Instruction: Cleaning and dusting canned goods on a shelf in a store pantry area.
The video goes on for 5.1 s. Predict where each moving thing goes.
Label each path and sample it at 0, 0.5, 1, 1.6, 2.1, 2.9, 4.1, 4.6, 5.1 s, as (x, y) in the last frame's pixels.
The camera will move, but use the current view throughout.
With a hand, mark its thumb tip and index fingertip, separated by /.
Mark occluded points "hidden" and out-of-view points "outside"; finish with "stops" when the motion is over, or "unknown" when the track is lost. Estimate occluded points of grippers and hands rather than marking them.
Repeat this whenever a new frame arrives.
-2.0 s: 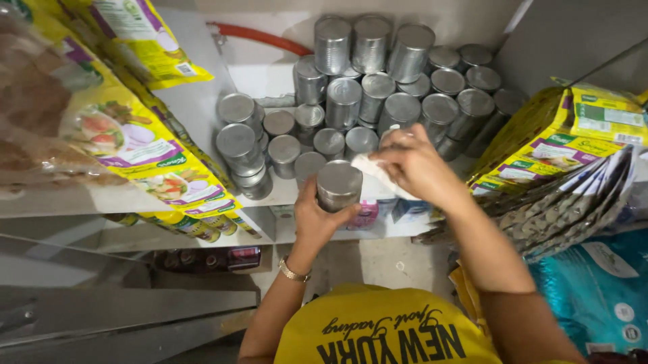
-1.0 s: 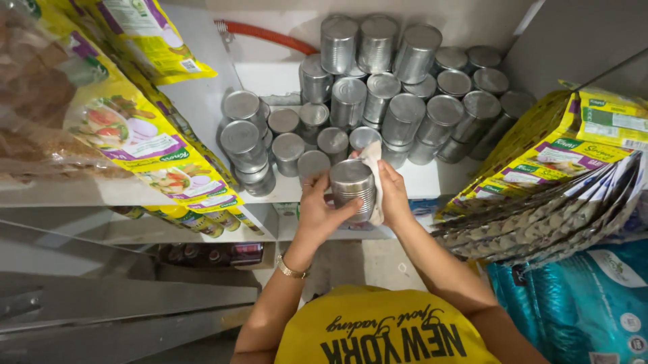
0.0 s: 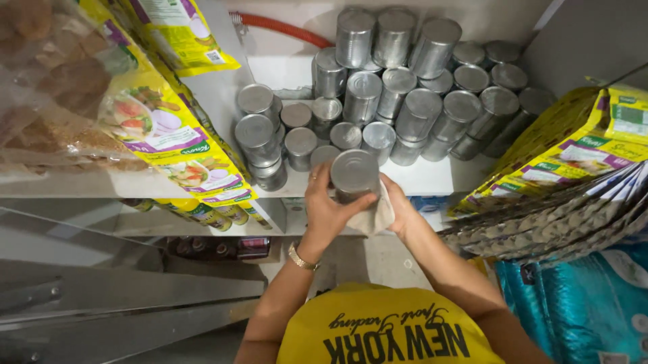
white cleaning cloth: (375, 214) (373, 223) (381, 228) (396, 214) (394, 206) (401, 208) (409, 199) (348, 162) (356, 164)
unlabeled silver tin can: (355, 177) (350, 188) (371, 175) (297, 56) (273, 83) (258, 90) (270, 90) stops
unlabeled silver tin can: (354, 38) (354, 38) (354, 38) (354, 38) hidden hidden (343, 64) (336, 163) (334, 167)
left hand: (373, 199)/(339, 164) (367, 208)/(337, 168) (379, 200)/(355, 150) (314, 76)/(283, 53) (280, 90)/(266, 73) (274, 90)/(258, 72) (357, 94)/(324, 58) (354, 187)/(331, 148) (349, 191)/(328, 149)
right hand: (376, 172)/(355, 176) (380, 177)/(352, 181) (389, 175)/(365, 178) (407, 182)/(385, 184) (404, 177)/(386, 179) (412, 182)/(395, 183) (422, 188)/(414, 176) (360, 173)/(354, 164) (359, 174)/(355, 166)

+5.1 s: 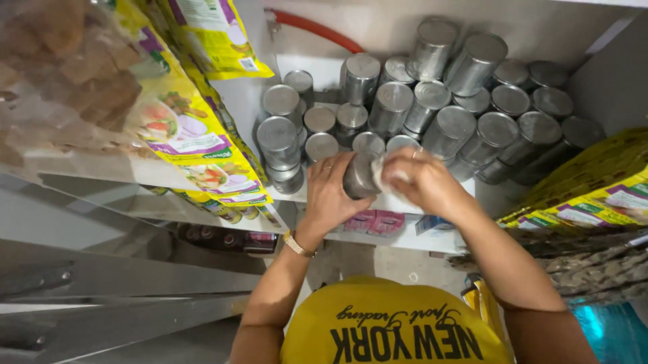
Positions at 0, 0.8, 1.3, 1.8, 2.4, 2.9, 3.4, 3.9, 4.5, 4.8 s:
white cleaning cloth: (383, 172) (378, 184) (410, 183) (410, 177) (417, 171) (401, 204) (393, 210) (422, 194) (418, 217) (419, 213)
unlabeled silver tin can: (361, 176) (368, 175) (367, 168) (391, 189) (396, 180) (394, 170) (404, 138) (363, 81) (305, 53) (304, 70)
left hand: (371, 198)/(355, 153) (378, 199)/(359, 153) (375, 194)/(351, 148) (395, 202)/(379, 164) (385, 184)/(376, 164) (401, 186)/(380, 158) (408, 167)/(377, 126) (367, 106)/(326, 67) (311, 73)/(287, 51) (303, 54)/(293, 44)
right hand: (384, 183)/(381, 174) (389, 195)/(386, 188) (413, 193)/(405, 184) (423, 173)/(412, 145) (425, 162)/(416, 139) (410, 171)/(387, 165) (394, 190)/(381, 179) (429, 181)/(410, 173) (430, 195)/(414, 185) (431, 194)/(414, 183)

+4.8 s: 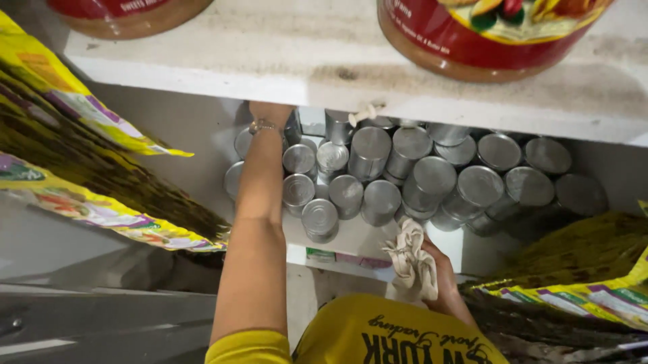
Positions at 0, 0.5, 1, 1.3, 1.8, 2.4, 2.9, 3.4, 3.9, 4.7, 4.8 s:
white cleaning cloth: (410, 261) (405, 257) (413, 264) (414, 266) (390, 260) (387, 276) (362, 234) (350, 222) (360, 249) (387, 228) (397, 227)
unlabeled silver tin can: (339, 125) (339, 125) (341, 117) (329, 120) (377, 231) (352, 249) (332, 259) (343, 264) (333, 264) (350, 256) (360, 260)
left hand: (295, 89)/(286, 78) (314, 95)/(300, 73) (356, 134)/(327, 101) (350, 127)/(321, 106) (398, 247)/(370, 194) (385, 252)/(354, 196) (362, 259)/(340, 210) (368, 266)/(347, 214) (366, 263)/(346, 213) (383, 257)/(351, 205) (379, 257)/(359, 207)
right hand: (423, 241)/(407, 227) (417, 237)/(401, 225) (431, 246)/(412, 234) (435, 251)/(414, 244) (411, 226)/(390, 214) (398, 249)/(389, 241) (375, 244)/(374, 239) (365, 236)/(364, 231) (367, 251)/(367, 242) (401, 231)/(398, 208) (411, 219)/(399, 202)

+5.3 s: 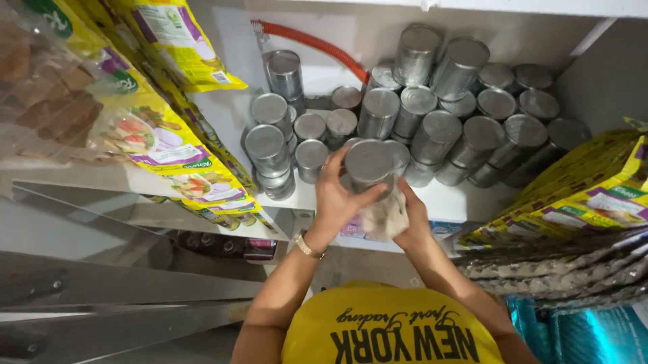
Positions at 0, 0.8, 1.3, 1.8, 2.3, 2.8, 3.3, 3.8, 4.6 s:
white cleaning cloth: (386, 215) (383, 204) (405, 216) (412, 215) (405, 214) (408, 216) (411, 217) (409, 216) (416, 215)
unlabeled silver tin can: (369, 169) (361, 126) (327, 73) (325, 76) (314, 89) (309, 99) (311, 99) (317, 100) (317, 100)
left hand: (385, 188)/(353, 146) (372, 147)/(337, 108) (332, 92)/(318, 48) (318, 88)/(318, 60) (310, 107)/(307, 85) (308, 108)/(305, 100) (311, 105)/(311, 84) (314, 140)/(305, 124) (309, 123)/(312, 104)
right hand: (405, 178)/(383, 175) (406, 164)/(371, 178) (433, 186)/(401, 191) (442, 190)/(414, 194) (433, 187)/(405, 193) (435, 190)/(409, 198) (440, 193)/(413, 199) (436, 191)/(407, 196) (444, 190)/(413, 184)

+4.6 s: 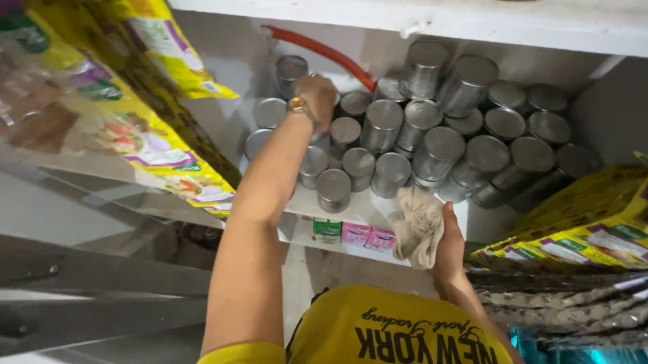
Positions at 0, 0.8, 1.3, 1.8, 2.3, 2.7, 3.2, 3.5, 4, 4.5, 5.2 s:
white cleaning cloth: (417, 226) (405, 220) (398, 235) (392, 175) (372, 183) (373, 174) (364, 181) (382, 169) (403, 183) (399, 191) (377, 230)
unlabeled silver tin can: (318, 126) (397, 189) (387, 186) (375, 200) (375, 208) (376, 205) (370, 206) (376, 200) (360, 188) (378, 206) (368, 183)
left hand: (315, 124)/(320, 105) (408, 221)/(384, 160) (396, 214)/(378, 163) (386, 224)/(363, 179) (383, 229)/(367, 179) (383, 226)/(367, 178) (387, 224)/(365, 185) (384, 223)/(362, 177) (375, 210)/(352, 176) (383, 216)/(362, 182) (379, 202)/(354, 169)
right hand: (449, 203)/(417, 195) (428, 186)/(405, 174) (421, 192)/(389, 196) (405, 191)/(405, 180) (384, 201)/(380, 196) (383, 194)/(380, 185) (374, 201)/(371, 192) (386, 187)/(386, 182) (407, 184)/(407, 171) (413, 187)/(399, 175) (385, 206)/(377, 190)

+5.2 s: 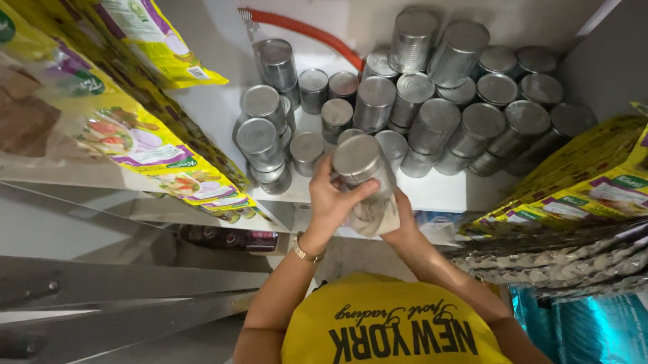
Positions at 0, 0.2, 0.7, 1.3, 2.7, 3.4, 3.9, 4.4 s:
white cleaning cloth: (375, 214) (382, 210) (386, 208) (400, 213) (411, 211) (402, 212) (403, 214) (410, 216)
unlabeled silver tin can: (362, 167) (357, 165) (356, 163) (327, 76) (310, 60) stops
unlabeled silver tin can: (263, 105) (263, 105) (263, 105) (263, 105) (263, 105) (268, 108) (280, 96) (339, 66)
left hand: (375, 185)/(347, 154) (373, 182)/(340, 146) (370, 180)/(339, 144) (350, 90)/(299, 58) (301, 72)/(291, 60) (268, 101)/(258, 88) (302, 107)/(283, 86) (340, 85)/(338, 56)
right hand: (381, 190)/(372, 174) (383, 187)/(379, 167) (395, 172)/(378, 174) (403, 188)/(386, 182) (416, 190)/(400, 184) (410, 190)/(393, 189) (409, 191)/(393, 190) (419, 193)/(403, 189)

